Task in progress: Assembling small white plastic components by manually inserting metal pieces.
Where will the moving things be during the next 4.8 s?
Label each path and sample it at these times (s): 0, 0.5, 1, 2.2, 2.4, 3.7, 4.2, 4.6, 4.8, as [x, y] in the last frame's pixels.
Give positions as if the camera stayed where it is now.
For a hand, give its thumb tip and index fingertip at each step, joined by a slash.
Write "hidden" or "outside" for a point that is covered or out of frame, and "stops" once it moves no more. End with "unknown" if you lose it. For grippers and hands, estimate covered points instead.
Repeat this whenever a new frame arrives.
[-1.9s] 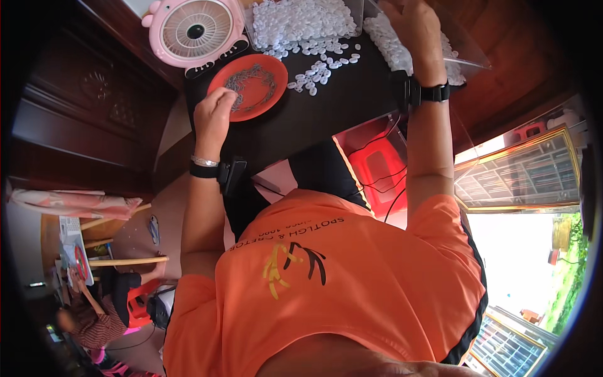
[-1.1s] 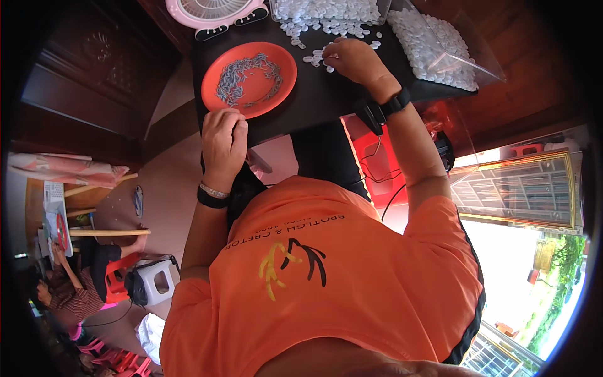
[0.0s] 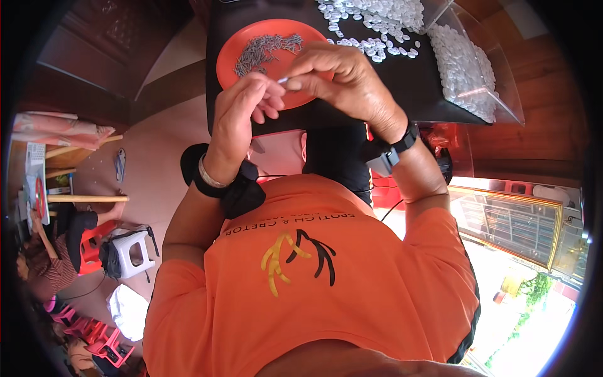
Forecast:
small white plastic clip: [283, 81] [284, 88] [267, 93] [244, 101] [250, 92] [268, 94] [257, 94] [263, 96] [272, 98]
white oval plastic piece: hidden hidden hidden hidden hidden hidden [364, 51] [346, 49] [330, 48]
small metal pin: hidden hidden hidden hidden [267, 50] [270, 92] [262, 88] [268, 90] [277, 91]
left hand: [256, 82]/[274, 91] [274, 87]/[281, 97] [259, 91]/[270, 99] [240, 101]/[246, 108] [245, 94]/[252, 103] [269, 95]/[268, 111] [253, 92]/[256, 105] [259, 95]/[263, 107] [267, 97]/[274, 107]
right hand: [296, 81]/[291, 75] [294, 94]/[292, 87] [274, 101]/[268, 84] [278, 71]/[279, 61] [281, 60]/[281, 54] [270, 90]/[274, 95] [363, 55]/[367, 53] [357, 53]/[361, 48] [336, 48]/[327, 41]

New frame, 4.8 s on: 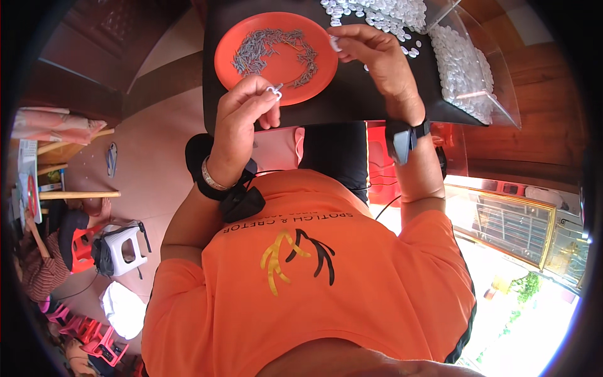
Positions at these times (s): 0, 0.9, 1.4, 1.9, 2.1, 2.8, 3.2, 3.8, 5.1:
white oval plastic piece: [334, 43] [281, 77] [278, 83] [273, 87] [273, 81] [275, 82] [273, 87] [271, 91] [271, 93]
right hand: [341, 44]/[332, 36] [288, 71]/[279, 66] [282, 78]/[274, 73] [279, 86]/[271, 78] [276, 97]/[270, 75] [277, 98]/[275, 77] [277, 99]/[267, 81] [271, 108]/[261, 84] [269, 103]/[268, 88]

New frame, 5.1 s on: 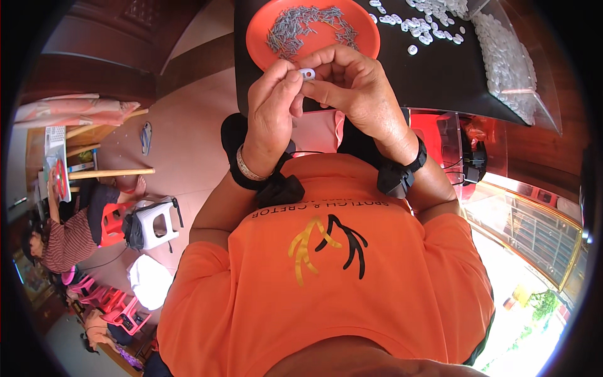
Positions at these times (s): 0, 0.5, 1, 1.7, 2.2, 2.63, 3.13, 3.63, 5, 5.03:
small white plastic clip: [308, 78] [305, 86] [308, 90] [308, 91] [319, 95] [394, 50] hidden hidden hidden hidden
white oval plastic piece: [307, 74] [305, 79] [309, 85] [308, 85] [318, 92] [395, 46] hidden hidden hidden hidden
small white plastic clip: hidden hidden hidden hidden hidden hidden hidden [424, 24] [355, 42] [349, 47]
left hand: [294, 72]/[304, 83] [291, 73]/[295, 94] [293, 79]/[294, 101] [290, 80]/[298, 94] [297, 86]/[308, 98] [288, 80]/[299, 94] [285, 77]/[294, 90] [287, 80]/[293, 92] [318, 75]/[324, 88] [322, 70]/[327, 84]
right hand: [305, 84]/[303, 68] [299, 98]/[302, 76] [300, 99]/[307, 85] [305, 105]/[308, 77] [311, 104]/[319, 88] [381, 60]/[398, 39] [514, 33]/[522, 30] [428, 26]/[426, 23] [368, 41]/[361, 37] [360, 48]/[353, 45]

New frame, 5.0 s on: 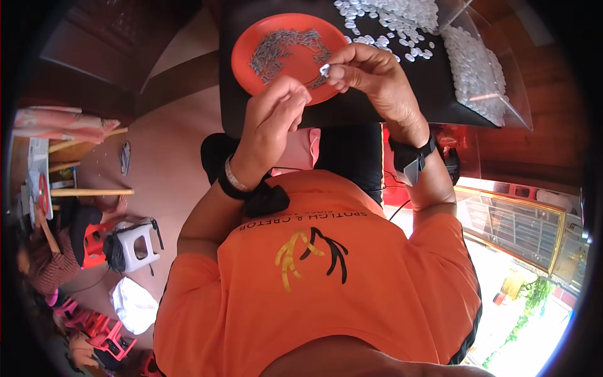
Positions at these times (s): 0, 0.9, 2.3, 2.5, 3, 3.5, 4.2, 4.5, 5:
small white plastic clip: [325, 70] [293, 95] [274, 101] [272, 103] [277, 106] stops
small metal pin: hidden hidden hidden hidden hidden [301, 48] [296, 58] [282, 92] [281, 101]
left hand: [301, 93]/[305, 105] [294, 95]/[298, 106] [270, 102]/[275, 112] [265, 104]/[272, 113] [272, 108]/[277, 117] [272, 109]/[277, 117] [271, 106]/[275, 116] [274, 104]/[278, 115] [273, 108]/[275, 120]
right hand: [335, 71]/[328, 68] [300, 104]/[301, 92] [293, 90]/[296, 88] [285, 67]/[280, 58] [310, 60]/[310, 56] [304, 52]/[304, 47] [305, 63]/[299, 59] [294, 95]/[290, 92] [289, 97]/[284, 92]

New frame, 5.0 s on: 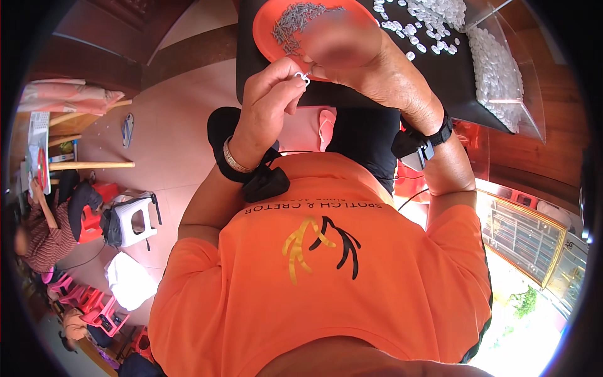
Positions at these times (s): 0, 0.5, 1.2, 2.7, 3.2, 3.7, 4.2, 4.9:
small white plastic clip: [302, 78] [309, 83] [310, 86] [289, 72] [294, 78] [302, 78] [316, 74] [311, 78]
small metal pin: [308, 73] [313, 77] [313, 79] [294, 66] [300, 72] [308, 72] [322, 68] [316, 72]
white oval plastic piece: [410, 56] [410, 56] [410, 56] [410, 56] [408, 55] [400, 52] [337, 60] [325, 67]
left hand: [298, 80]/[298, 92] [304, 86]/[302, 95] [305, 87]/[305, 96] [285, 70]/[285, 85] [287, 77]/[290, 89] [297, 77]/[298, 90] [313, 76]/[315, 88] [308, 77]/[307, 91]
right hand: [318, 70]/[312, 63] [321, 75]/[313, 71] [321, 78]/[313, 74] [403, 40]/[402, 35] [405, 58]/[409, 51] [407, 53]/[399, 40] [345, 58]/[329, 48] [331, 62]/[321, 58]

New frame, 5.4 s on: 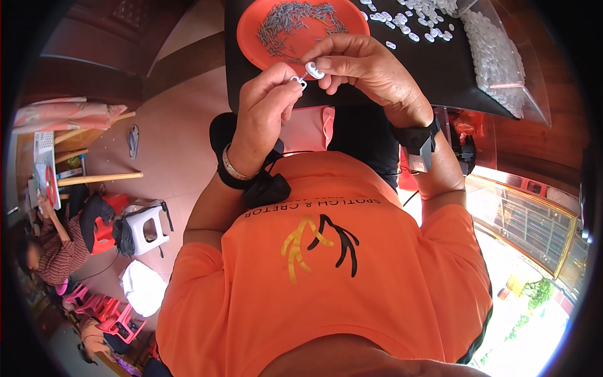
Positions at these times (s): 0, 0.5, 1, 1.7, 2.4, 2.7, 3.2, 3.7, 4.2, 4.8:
small white plastic clip: [299, 82] [302, 85] [302, 87] [306, 88] [304, 83] [311, 76] [309, 81] [306, 84] hidden hidden
left hand: [295, 83]/[297, 97] [297, 87]/[297, 100] [297, 88]/[296, 101] [301, 91]/[299, 103] [300, 81]/[301, 98] [298, 71]/[307, 84] [297, 72]/[313, 75] [288, 72]/[302, 88] [286, 75]/[299, 96] [272, 66]/[293, 84]
right hand: [319, 63]/[306, 61] [317, 66]/[305, 66] [316, 71]/[305, 69] [319, 70]/[310, 70] [312, 83]/[300, 72] [312, 85]/[303, 58] [302, 91]/[298, 61] [296, 97]/[301, 70] [298, 94]/[310, 86] unknown

